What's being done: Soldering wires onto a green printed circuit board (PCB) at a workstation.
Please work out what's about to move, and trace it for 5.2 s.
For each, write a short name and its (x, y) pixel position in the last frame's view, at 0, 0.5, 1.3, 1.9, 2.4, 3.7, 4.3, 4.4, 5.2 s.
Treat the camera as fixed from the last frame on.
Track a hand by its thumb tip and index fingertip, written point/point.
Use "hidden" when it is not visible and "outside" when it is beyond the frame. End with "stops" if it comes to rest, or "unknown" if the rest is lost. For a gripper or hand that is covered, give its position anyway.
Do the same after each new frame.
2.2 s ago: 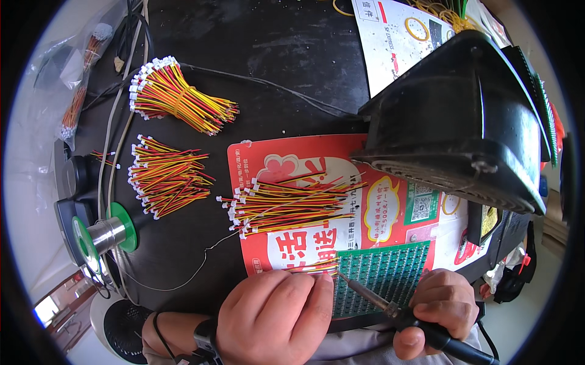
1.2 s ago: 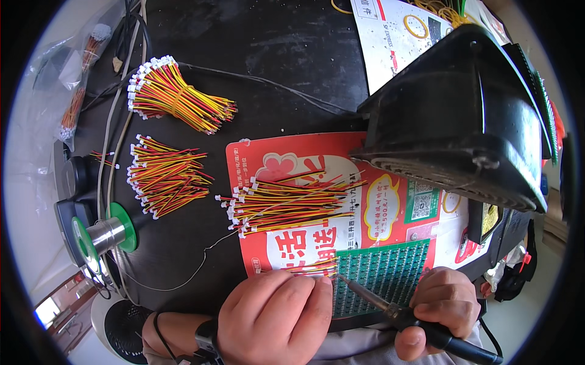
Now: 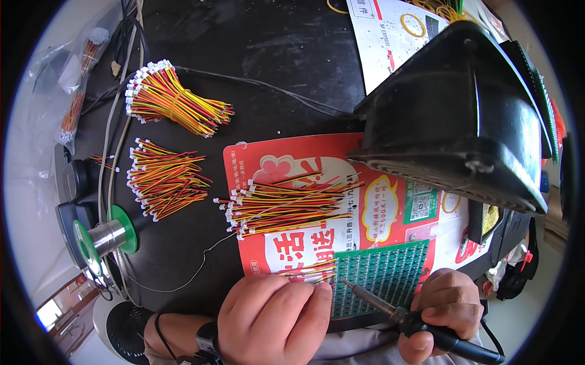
soldering iron with black handle: (420, 326) (415, 324) (414, 324) (434, 326) (421, 322) (432, 323) (434, 322) (434, 323) (429, 319)
green circuit board panel: (378, 278) (378, 278) (378, 278) (378, 278) (369, 275) (383, 266) stops
red and yellow wire pair with white plug: (316, 277) (315, 275) (314, 275) (322, 275) (304, 261) stops
red and yellow wire pair with white plug: hidden hidden hidden hidden hidden (277, 215) (310, 311) (311, 312) (324, 290)
left hand: (317, 294)/(323, 288) (311, 294)/(318, 287) (315, 292)/(324, 283) (314, 294)/(325, 283) (344, 319)/(349, 308) (244, 258)/(243, 260) (296, 291)/(308, 290) (298, 290)/(309, 291) (308, 295)/(327, 286)
right hand: (412, 343)/(431, 313) (405, 336)/(425, 308) (385, 344)/(420, 310) (427, 343)/(447, 312) (421, 345)/(442, 309) (427, 340)/(445, 305) (430, 341)/(448, 307) (430, 341)/(448, 307) (425, 338)/(443, 303)

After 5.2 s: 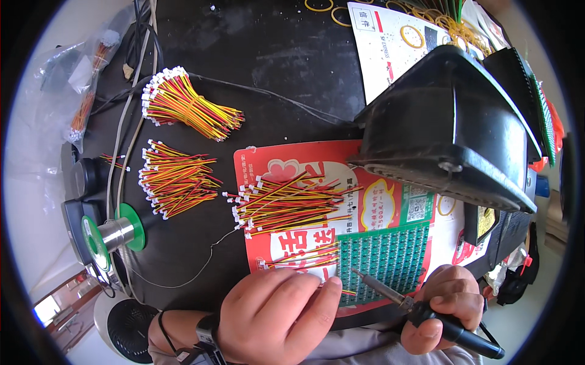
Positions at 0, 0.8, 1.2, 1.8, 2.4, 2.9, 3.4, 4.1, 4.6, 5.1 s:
soldering iron with black handle: (425, 316) (416, 314) (413, 313) (414, 313) (419, 313) (413, 313) stops
red and yellow wire pair with white plug: (324, 287) (312, 268) stops
left hand: (310, 293)/(327, 283) (306, 285)/(320, 269) (306, 284)/(323, 269) (308, 284)/(322, 270) (315, 284)/(328, 269) (316, 290)/(323, 280) (315, 289)/(324, 279) (323, 281)/(330, 275) (323, 282)/(330, 274) (321, 286)/(328, 274)
right hand: (421, 334)/(439, 301) (401, 329)/(428, 299) (394, 327)/(423, 298) (402, 335)/(429, 300) (416, 331)/(438, 301) (407, 330)/(432, 300) (396, 332)/(425, 303) (409, 331)/(430, 301) (403, 330)/(425, 300) (404, 330)/(426, 299)

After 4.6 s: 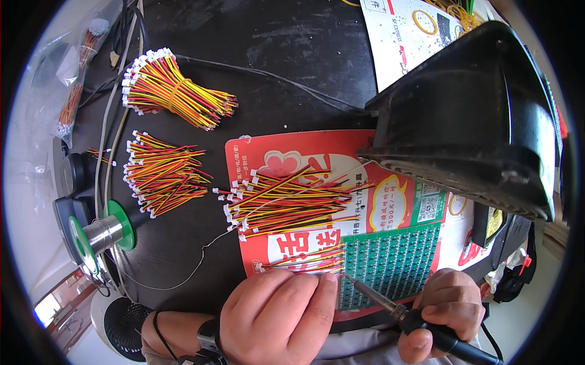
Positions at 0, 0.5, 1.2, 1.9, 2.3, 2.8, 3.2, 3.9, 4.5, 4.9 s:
soldering iron with black handle: (420, 324) (420, 323) (425, 326) (431, 331) (437, 332) (539, 289) (518, 255) (471, 335) (448, 324) (443, 322)
red and yellow wire pair with white plug: (312, 269) (313, 269) (310, 270) (298, 272) stops
red and yellow wire pair with white plug: hidden hidden hidden hidden hidden (250, 207) (260, 239) (311, 270) (283, 287) (281, 311)
left hand: (326, 288)/(335, 279) (324, 291)/(332, 279) (312, 295)/(324, 279) (236, 241)/(242, 207) (234, 247)/(245, 218) (237, 237)/(245, 217) (239, 251)/(242, 243) (315, 308)/(317, 269) (322, 315)/(317, 256) (293, 310)/(301, 283)
right hand: (413, 342)/(436, 308) (414, 343)/(437, 307) (422, 347)/(445, 312) stops

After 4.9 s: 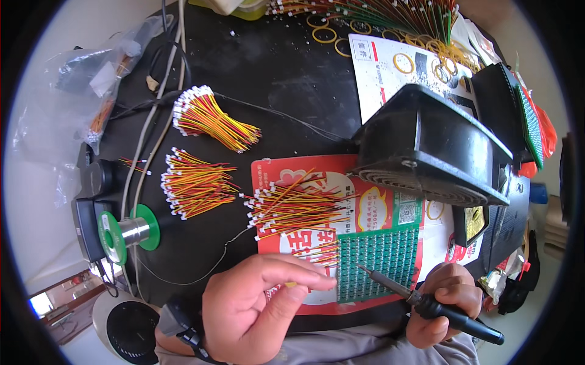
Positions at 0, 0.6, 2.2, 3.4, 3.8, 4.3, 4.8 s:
soldering iron with black handle: (430, 307) (424, 313) (400, 303) (405, 302) (404, 302) (392, 303) (410, 307)
red and yellow wire pair with white plug: (292, 285) hidden (319, 269) (318, 269) (318, 271) (311, 269) (319, 268)
left hand: (301, 283)/(307, 262) (323, 292)/(339, 282) (318, 285)/(326, 277) (324, 286)/(330, 275) (319, 289)/(327, 279) (321, 291)/(325, 277) (324, 284)/(331, 274)
right hand: (433, 327)/(444, 292) (414, 341)/(439, 297) (395, 319)/(414, 293) (394, 320)/(421, 292) (393, 320)/(421, 290) (389, 321)/(413, 294) (404, 325)/(426, 297)

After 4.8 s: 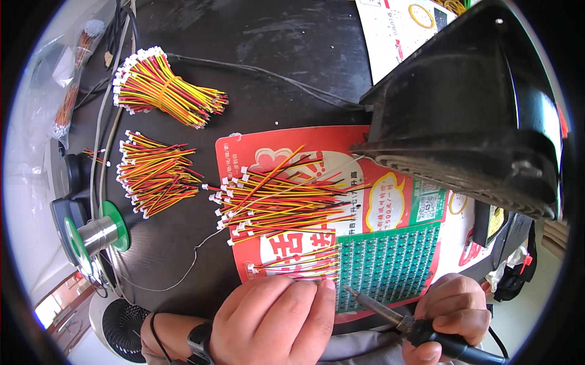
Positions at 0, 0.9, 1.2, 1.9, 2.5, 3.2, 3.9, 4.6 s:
red and yellow wire pair with white plug: (312, 276) (313, 276) (311, 275) (316, 272) (314, 272) (320, 273) (318, 274) (297, 280)
left hand: (318, 295)/(326, 285) (322, 298)/(330, 287) (319, 305)/(327, 296) (313, 304)/(328, 286) (312, 303)/(321, 289) (314, 300)/(323, 285) (315, 298)/(327, 283) (242, 247)/(245, 221)
right hand: (413, 353)/(442, 318) (423, 350)/(450, 314) (413, 349)/(444, 315) (404, 345)/(434, 311) (403, 345)/(433, 311) (423, 350)/(447, 316) (417, 354)/(443, 318) (421, 350)/(447, 314)

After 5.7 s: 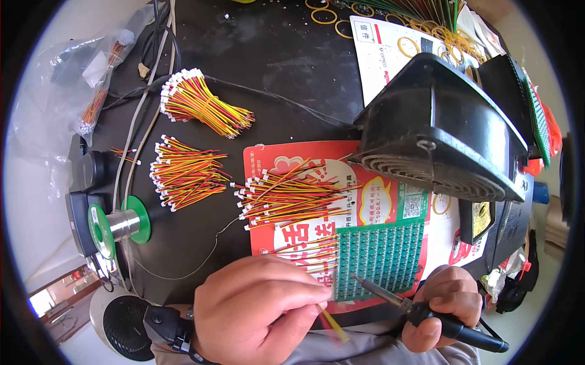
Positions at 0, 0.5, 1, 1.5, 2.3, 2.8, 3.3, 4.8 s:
soldering iron with black handle: (425, 316) (427, 326) (417, 316) (410, 317) (412, 316) (405, 316) stops
red and yellow wire pair with white plug: (327, 318) (321, 330) (322, 294) (319, 276) (320, 276) (316, 275) stops
left hand: (303, 290)/(318, 290) (308, 321)/(323, 318) (312, 295)/(329, 290) (311, 293)/(324, 282) (317, 289)/(328, 281) (318, 287)/(322, 283) (316, 286)/(322, 281) (314, 291)/(323, 285)
right hand: (421, 333)/(440, 302) (425, 342)/(444, 311) (410, 333)/(430, 304) (397, 334)/(422, 306) (408, 332)/(429, 305) (401, 329)/(422, 306) (392, 335)/(417, 308) (399, 332)/(419, 308)

